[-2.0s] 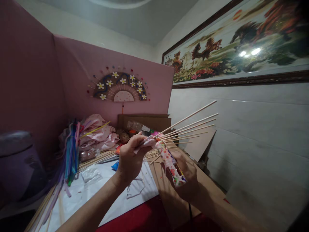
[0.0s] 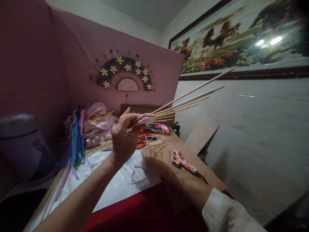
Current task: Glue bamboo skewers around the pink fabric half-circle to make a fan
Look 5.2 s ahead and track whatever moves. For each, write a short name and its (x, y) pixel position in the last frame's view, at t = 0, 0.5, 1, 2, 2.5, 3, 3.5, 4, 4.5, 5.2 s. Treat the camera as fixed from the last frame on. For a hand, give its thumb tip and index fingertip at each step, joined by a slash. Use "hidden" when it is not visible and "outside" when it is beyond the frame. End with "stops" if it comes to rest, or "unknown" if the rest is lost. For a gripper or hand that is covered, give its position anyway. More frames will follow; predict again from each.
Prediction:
pink fabric half-circle fan with bamboo ribs: (144, 121) (138, 119) (138, 119) (138, 121) (141, 121) (141, 119) (147, 122) (148, 122) stops
single bamboo skewer: hidden (189, 125) (186, 121) (179, 120) (183, 130) (183, 131) (182, 132) (187, 126) (190, 122) (176, 127)
left hand: (145, 122)/(142, 119) (139, 121)/(136, 117) (139, 122)/(134, 118) (139, 124)/(137, 120) (138, 123)/(137, 121) (137, 123)/(141, 119) (143, 124)/(149, 121) (146, 126)/(151, 120) (147, 127)/(151, 122) (147, 126)/(148, 120)

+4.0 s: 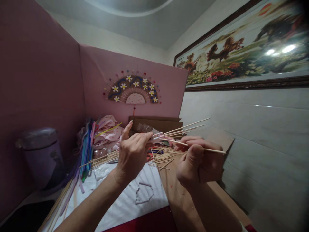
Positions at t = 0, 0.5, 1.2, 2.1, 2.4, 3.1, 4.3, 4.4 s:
single bamboo skewer: (191, 146) (195, 141) (181, 146) (180, 147) (179, 145) (183, 143) (162, 161) (157, 166)
right hand: (194, 146)/(192, 145) (197, 141)/(194, 141) (178, 148)/(178, 145) (178, 148)/(177, 146) (177, 146)/(176, 145) (184, 144)/(181, 144) (160, 161)/(155, 157) (157, 162)/(151, 160)

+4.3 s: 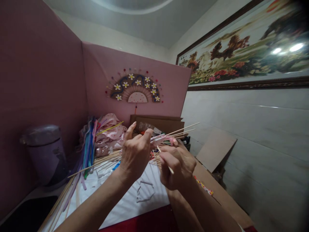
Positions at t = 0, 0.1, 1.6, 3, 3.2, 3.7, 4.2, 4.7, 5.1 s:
pink fabric half-circle fan with bamboo ribs: (155, 139) (155, 139) (154, 140) (158, 142) (157, 140) (154, 134) (155, 135) (157, 135) (171, 133)
single bamboo skewer: (165, 160) (159, 164) (172, 151) (174, 150) (173, 150) (167, 157) hidden hidden hidden
left hand: (153, 140)/(155, 133) (152, 140)/(154, 133) (151, 141)/(152, 130) (155, 143)/(159, 133) (156, 141)/(156, 130) (152, 133)/(148, 123) (154, 136)/(151, 125) (159, 139)/(155, 123) (155, 138)/(154, 139)
right hand: (163, 160)/(158, 156) (159, 161)/(154, 158) (161, 153)/(156, 148) (161, 157)/(161, 154) (162, 155)/(160, 155) (157, 154)/(153, 149) (155, 155)/(154, 149) (159, 154)/(155, 159) (169, 148)/(165, 151)

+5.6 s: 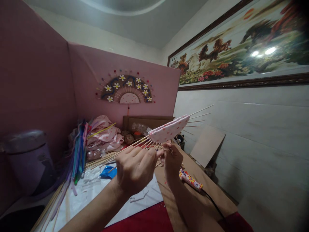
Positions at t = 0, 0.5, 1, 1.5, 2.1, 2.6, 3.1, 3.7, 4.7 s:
pink fabric half-circle fan with bamboo ribs: (168, 130) (171, 129) (169, 130) (168, 131) (167, 135) (174, 140) (173, 142) (173, 146) (167, 149)
left hand: (159, 154)/(156, 156) (162, 157)/(159, 158) (167, 164)/(165, 162) (168, 164)/(167, 159) (154, 145)/(148, 133) (156, 147)/(154, 151) (162, 154)/(160, 144) (158, 150)/(159, 151) (166, 156)/(167, 147)
right hand: (164, 144)/(162, 146) (164, 143)/(163, 147) (163, 142)/(162, 148) (163, 144)/(161, 147) (163, 147)/(162, 150) (164, 146)/(162, 150) (164, 148)/(163, 150) (164, 150)/(160, 153) unknown

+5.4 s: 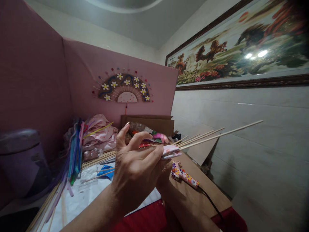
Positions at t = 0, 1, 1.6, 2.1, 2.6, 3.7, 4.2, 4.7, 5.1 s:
pink fabric half-circle fan with bamboo ribs: (167, 152) (166, 153) (167, 153) (156, 143) (140, 131) (137, 137) (139, 138) (140, 135) (140, 135)
single bamboo skewer: hidden hidden hidden hidden (172, 153) (164, 135) (168, 131) (171, 132) (166, 134)
left hand: (166, 156)/(171, 154) (168, 157)/(172, 156) (167, 156)/(173, 155) (157, 146)/(156, 144) (140, 134)/(138, 132) (137, 134)/(138, 136) (138, 135)/(138, 137) (140, 136)/(138, 135) (141, 137)/(138, 135)

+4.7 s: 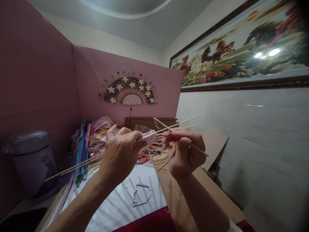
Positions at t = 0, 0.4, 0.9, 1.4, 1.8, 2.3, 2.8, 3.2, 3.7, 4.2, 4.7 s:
single bamboo skewer: (180, 137) (174, 139) (172, 141) (178, 145) (177, 143) (177, 142) (175, 137) (176, 136) (176, 134) (175, 130) (175, 129)
right hand: (185, 139)/(175, 136) (178, 140)/(167, 140) (173, 142)/(163, 140) (180, 145)/(169, 145) (177, 141)/(167, 144) (175, 140)/(165, 143) (174, 136)/(167, 137) (170, 134)/(168, 133) (169, 132)/(169, 137) (169, 126)/(170, 133) (173, 124)/(172, 131)

